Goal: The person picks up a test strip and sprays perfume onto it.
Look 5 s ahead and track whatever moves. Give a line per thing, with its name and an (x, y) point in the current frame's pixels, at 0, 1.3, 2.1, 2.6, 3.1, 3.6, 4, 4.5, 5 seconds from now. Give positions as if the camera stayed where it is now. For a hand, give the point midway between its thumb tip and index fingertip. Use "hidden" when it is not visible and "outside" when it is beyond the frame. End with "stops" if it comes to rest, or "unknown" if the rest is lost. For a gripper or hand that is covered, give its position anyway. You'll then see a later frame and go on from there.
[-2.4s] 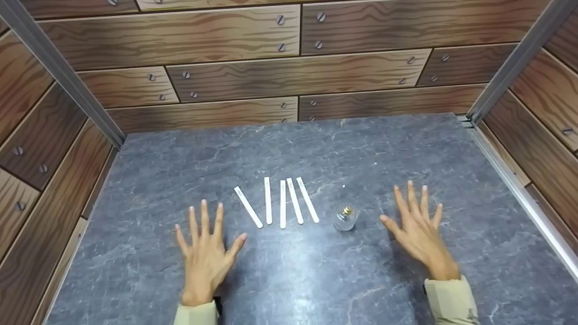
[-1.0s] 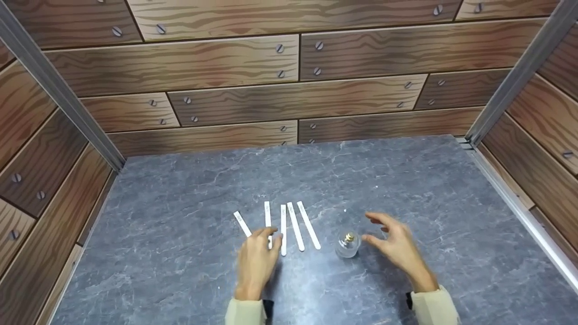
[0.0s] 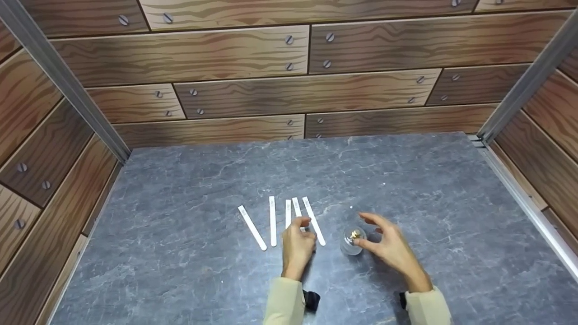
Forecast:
white paper test strip: (314, 221) (318, 218) (328, 218) (334, 220) (327, 217) (326, 219) (326, 219) (320, 224) (325, 217)
glass perfume bottle with gold sprayer: (353, 242) (353, 242) (353, 242) (353, 242) (353, 242) (353, 242) (353, 240) (363, 233) (371, 226)
left hand: (318, 231) (324, 234) (324, 236) (330, 239) (332, 235) (333, 238) (334, 241) (327, 246) (332, 242)
right hand: (363, 229) (367, 228) (368, 227) (371, 226) (365, 234) (363, 240) (359, 241) (365, 233) (379, 220)

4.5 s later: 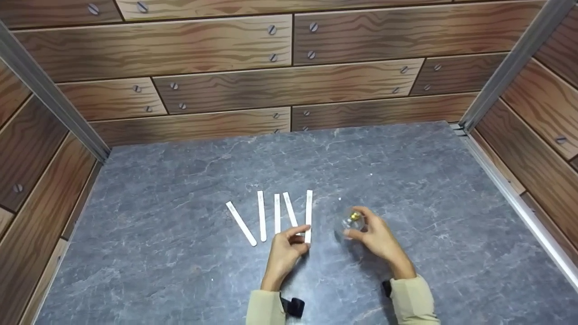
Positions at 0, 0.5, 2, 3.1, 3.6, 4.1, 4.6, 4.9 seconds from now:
white paper test strip: (309, 217) (314, 210) (326, 213) stops
glass perfume bottle with gold sprayer: (352, 224) (360, 217) (361, 208) (363, 208) (369, 209) (368, 210) (379, 206) (381, 205)
left hand: (317, 239) (322, 234) (332, 237) (333, 237) (332, 236) (332, 237) (331, 238) (334, 233)
right hand: (354, 224) (367, 210) (358, 201) (362, 202) (366, 201) (365, 203) (374, 197) (376, 196)

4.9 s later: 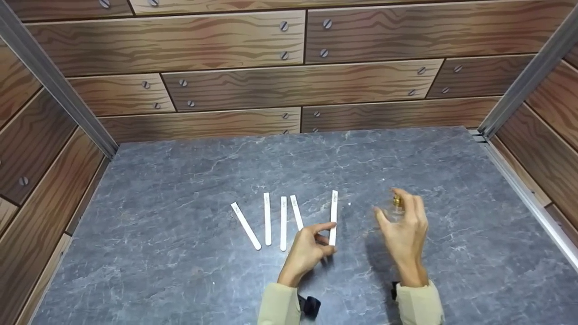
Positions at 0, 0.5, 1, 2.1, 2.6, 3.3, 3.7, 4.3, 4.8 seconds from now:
white paper test strip: (333, 218) (345, 209) (348, 202) (356, 196) stops
left hand: (342, 240) (354, 230) (358, 226) (342, 217) (321, 219) (309, 224) (307, 229) (310, 231) (313, 230)

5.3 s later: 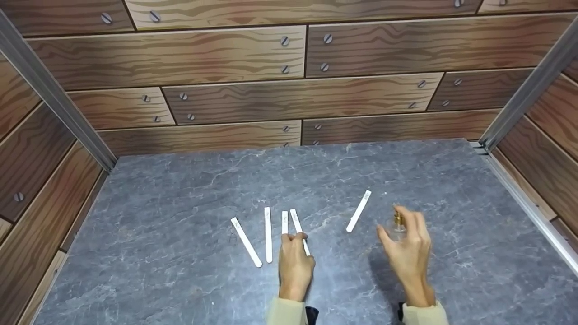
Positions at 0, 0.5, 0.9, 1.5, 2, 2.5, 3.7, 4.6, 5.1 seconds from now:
white paper test strip: (300, 232) (303, 229) (321, 236) (326, 233) (331, 231) (338, 232) (354, 237) (351, 235) (350, 234)
left hand: (314, 249) (313, 252) (315, 253) (320, 258) (334, 254) (341, 255) (353, 259) stops

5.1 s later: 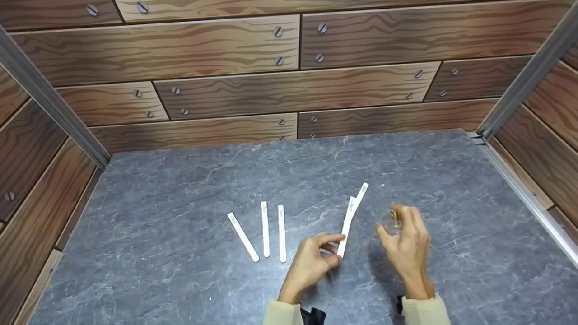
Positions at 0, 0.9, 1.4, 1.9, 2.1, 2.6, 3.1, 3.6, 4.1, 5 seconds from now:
white paper test strip: (347, 227) (343, 222) (338, 215) (340, 209) (342, 210) (337, 206) (331, 199) (328, 193) stops
left hand: (348, 250) (347, 245) (345, 235) (345, 231) (347, 230) (345, 228) (338, 223) (332, 216) (318, 221) (293, 230)

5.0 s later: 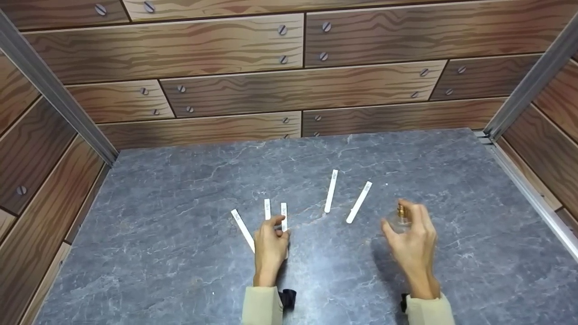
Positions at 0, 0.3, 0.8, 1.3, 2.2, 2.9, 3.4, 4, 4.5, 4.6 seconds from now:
white paper test strip: (284, 224) (284, 224) (284, 224) (284, 224) (284, 224) (277, 226) (307, 247) (303, 234) (303, 226) (301, 221)
left hand: (295, 227) (293, 231) (294, 233) (293, 234) (294, 238) (294, 241) (294, 242) (298, 245) (305, 249) (307, 246)

